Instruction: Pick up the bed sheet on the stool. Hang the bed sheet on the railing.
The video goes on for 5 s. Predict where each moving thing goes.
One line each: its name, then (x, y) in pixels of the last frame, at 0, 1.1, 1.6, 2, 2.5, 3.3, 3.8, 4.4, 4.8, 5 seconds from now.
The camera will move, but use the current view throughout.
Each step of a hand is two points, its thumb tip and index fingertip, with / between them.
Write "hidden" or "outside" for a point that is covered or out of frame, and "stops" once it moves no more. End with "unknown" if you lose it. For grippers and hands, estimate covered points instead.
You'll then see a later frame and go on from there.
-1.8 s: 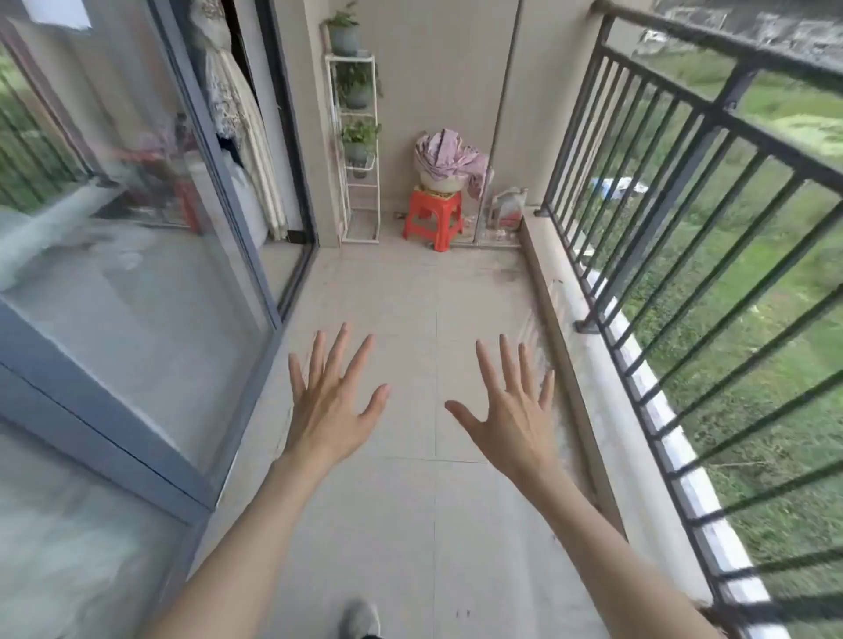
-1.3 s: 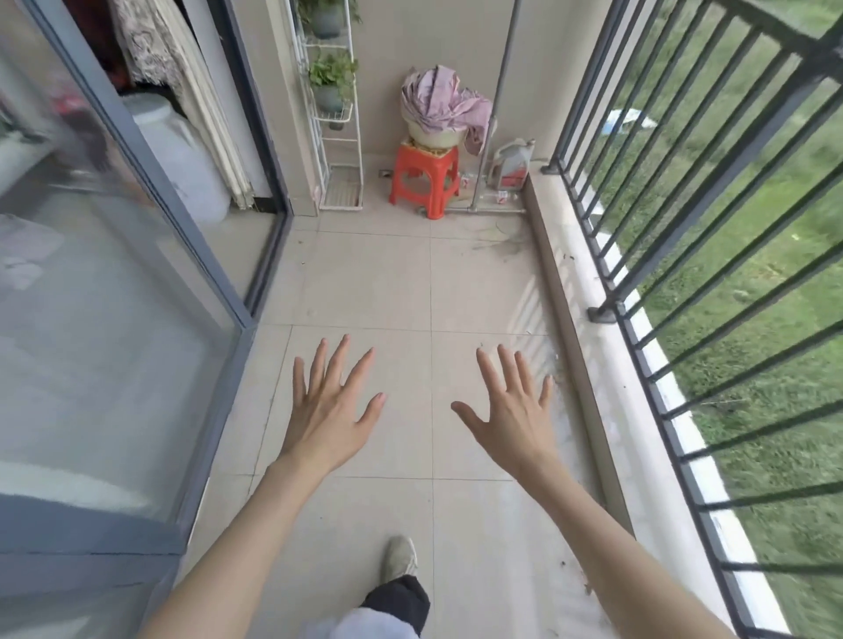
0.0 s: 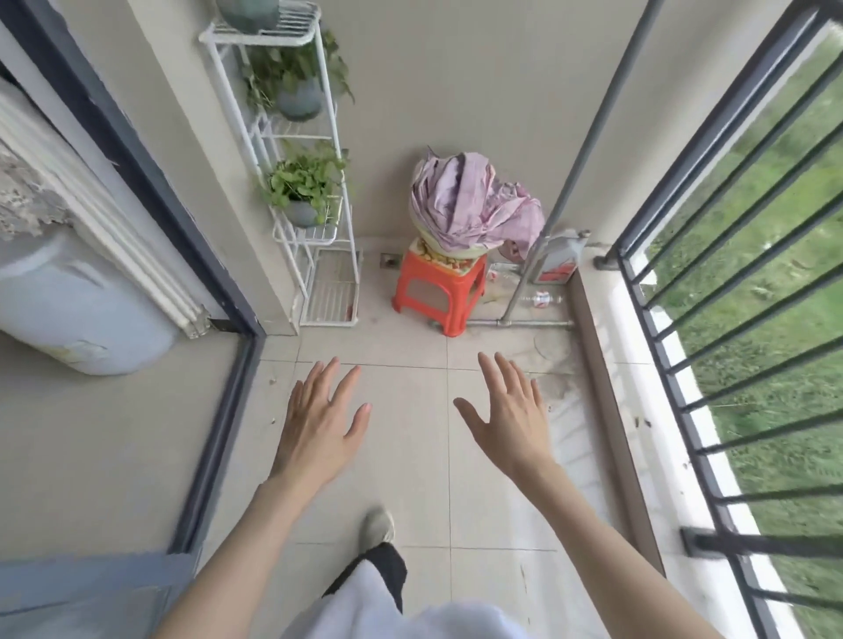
pink patterned bed sheet: (472, 204) (472, 204) (472, 204) (470, 200) (482, 168) (486, 142) (492, 120) outside outside outside
left hand: (364, 403)/(353, 368) (449, 168)/(442, 165) (468, 194)/(463, 185) (481, 209)/(475, 195) (490, 160)/(490, 149) (492, 118)/(485, 107) (507, 86)/(507, 76) outside outside outside
right hand: (460, 394)/(484, 349) (485, 171)/(499, 163) (489, 205)/(487, 219) (508, 217)/(486, 234) (522, 154)/(491, 164) (542, 104)/(516, 116) (534, 84)/(513, 75) outside outside outside

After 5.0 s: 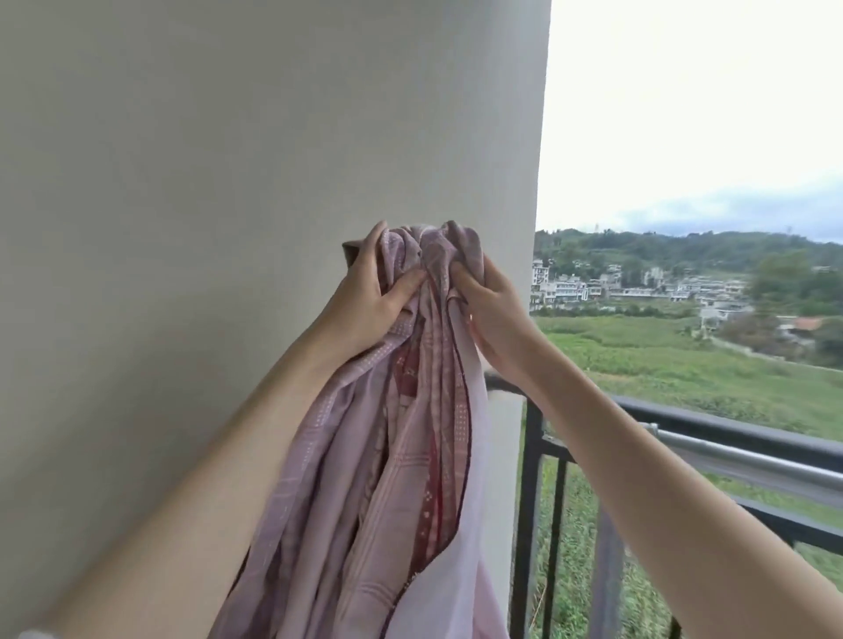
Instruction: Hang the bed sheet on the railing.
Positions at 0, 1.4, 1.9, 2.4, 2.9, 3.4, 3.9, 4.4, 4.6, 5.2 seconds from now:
pink patterned bed sheet: (393, 441) (737, 519) (712, 604) (718, 628) outside outside outside outside outside outside
left hand: (421, 266)/(384, 215) (773, 345)/(687, 274) (672, 426)/(642, 375) (672, 425)/(659, 411) outside/(673, 593) outside outside outside unknown
right hand: (447, 263)/(439, 229) outside/(821, 299) (674, 438)/(668, 382) (708, 460)/(696, 426) outside outside outside unknown

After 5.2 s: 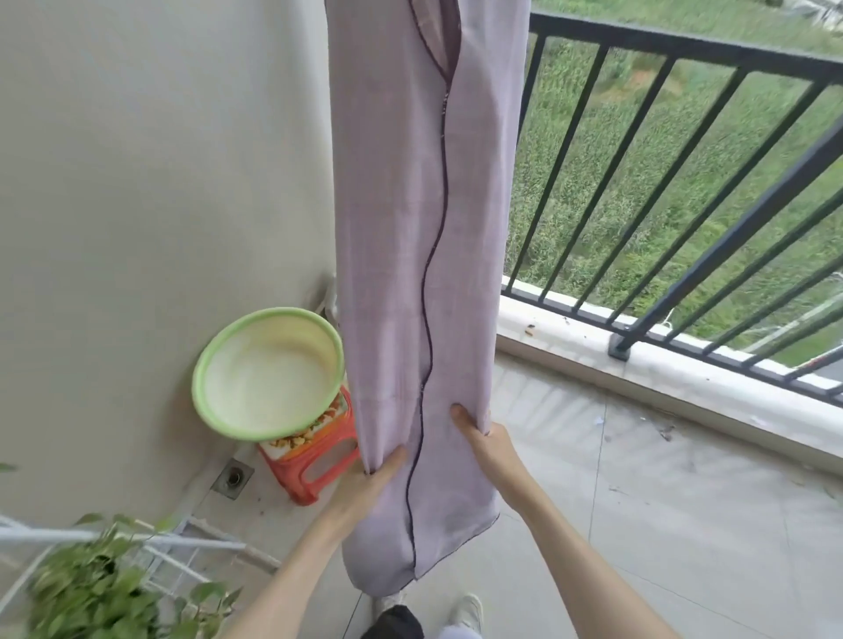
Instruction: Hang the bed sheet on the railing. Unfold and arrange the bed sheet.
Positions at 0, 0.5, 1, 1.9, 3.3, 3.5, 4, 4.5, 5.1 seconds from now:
pink patterned bed sheet: (421, 237) (424, 240) (439, 87) outside outside outside outside outside hidden
left hand: (412, 451)/(394, 444) (407, 472)/(376, 438) (455, 87)/(447, 40) outside outside outside outside unknown
right hand: (450, 408)/(444, 417) (499, 431)/(506, 402) (533, 57)/outside outside outside outside outside unknown

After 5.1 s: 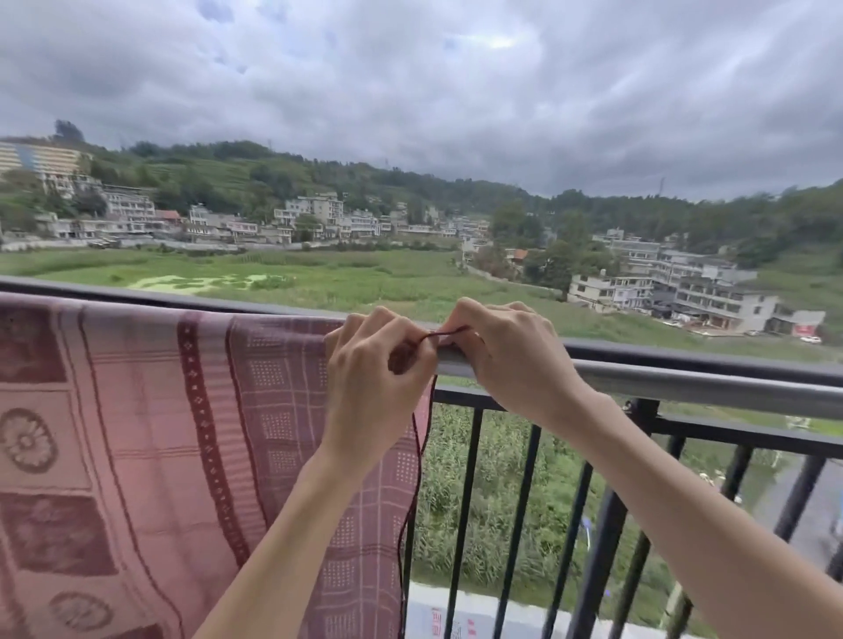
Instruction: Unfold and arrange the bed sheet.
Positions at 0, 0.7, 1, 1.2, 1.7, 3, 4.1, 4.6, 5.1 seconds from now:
pink patterned bed sheet: (184, 468) (596, 548) (735, 583) outside outside outside (189, 423) stops
left hand: (434, 340)/(427, 350) outside/(837, 405) outside outside outside outside unknown
right hand: (447, 324)/(445, 326) outside/(823, 380) outside outside outside outside outside outside outside

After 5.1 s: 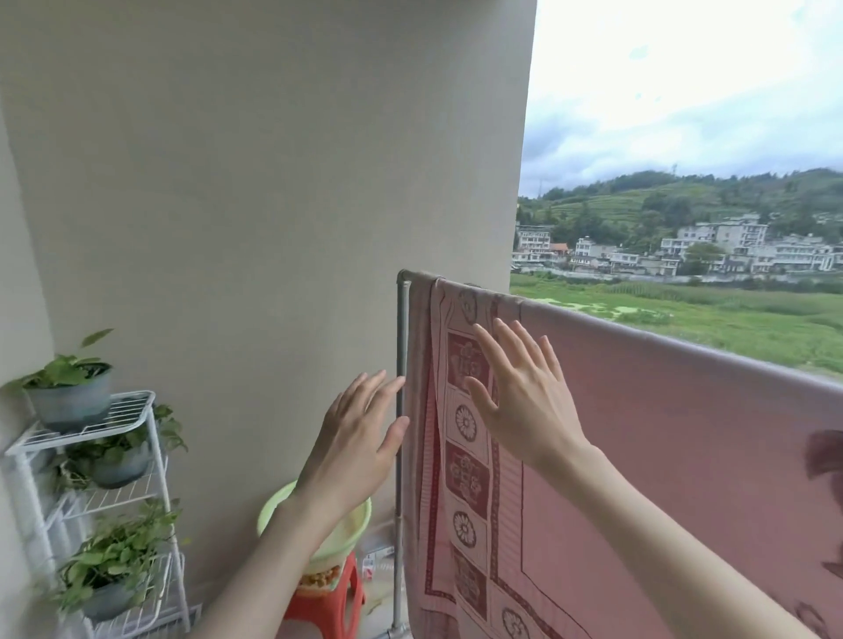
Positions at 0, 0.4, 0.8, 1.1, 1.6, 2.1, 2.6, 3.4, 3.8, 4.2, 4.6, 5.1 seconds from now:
pink patterned bed sheet: (645, 474) (645, 474) (506, 361) (492, 356) (460, 342) (462, 337) (479, 336) (500, 347) (497, 349) (482, 336) (491, 355) (498, 405)
left hand: (403, 417)/(402, 369) (412, 350)/(418, 328) (448, 297)/(460, 281) (466, 294)/(479, 288) (451, 292)/(464, 284) (436, 288)/(439, 290) (443, 282)/(448, 286) (440, 290)/(444, 285) (449, 285)/(448, 279) (441, 276)/(436, 270) (447, 324)/(451, 324) (416, 437)/(406, 442)
right hand: (465, 373)/(475, 316) (454, 307)/(468, 289) (483, 317)/(486, 303) (471, 296)/(484, 297) (467, 287)/(479, 293) (460, 286)/(473, 292) (476, 289)/(488, 295) (495, 293)/(508, 300) (487, 291)/(494, 291) (471, 283)/(478, 296) (467, 324)/(475, 309) (427, 444)/(445, 430)

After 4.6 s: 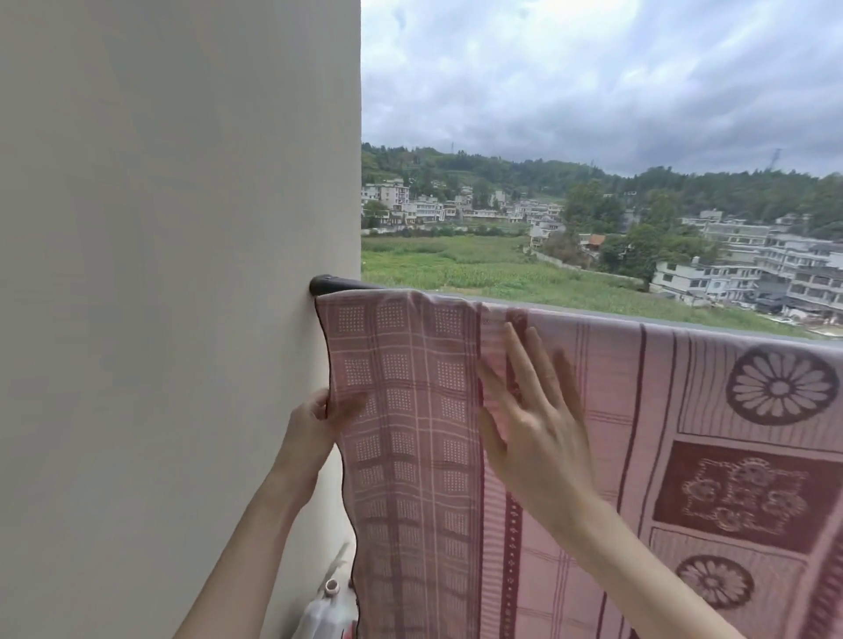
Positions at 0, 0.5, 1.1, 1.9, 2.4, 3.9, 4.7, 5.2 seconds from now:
pink patterned bed sheet: (606, 474) (556, 542) (424, 578) outside outside outside outside outside
left hand: (369, 398)/(372, 392) outside outside outside outside outside outside outside
right hand: (481, 401)/(480, 353) outside outside outside outside outside outside outside

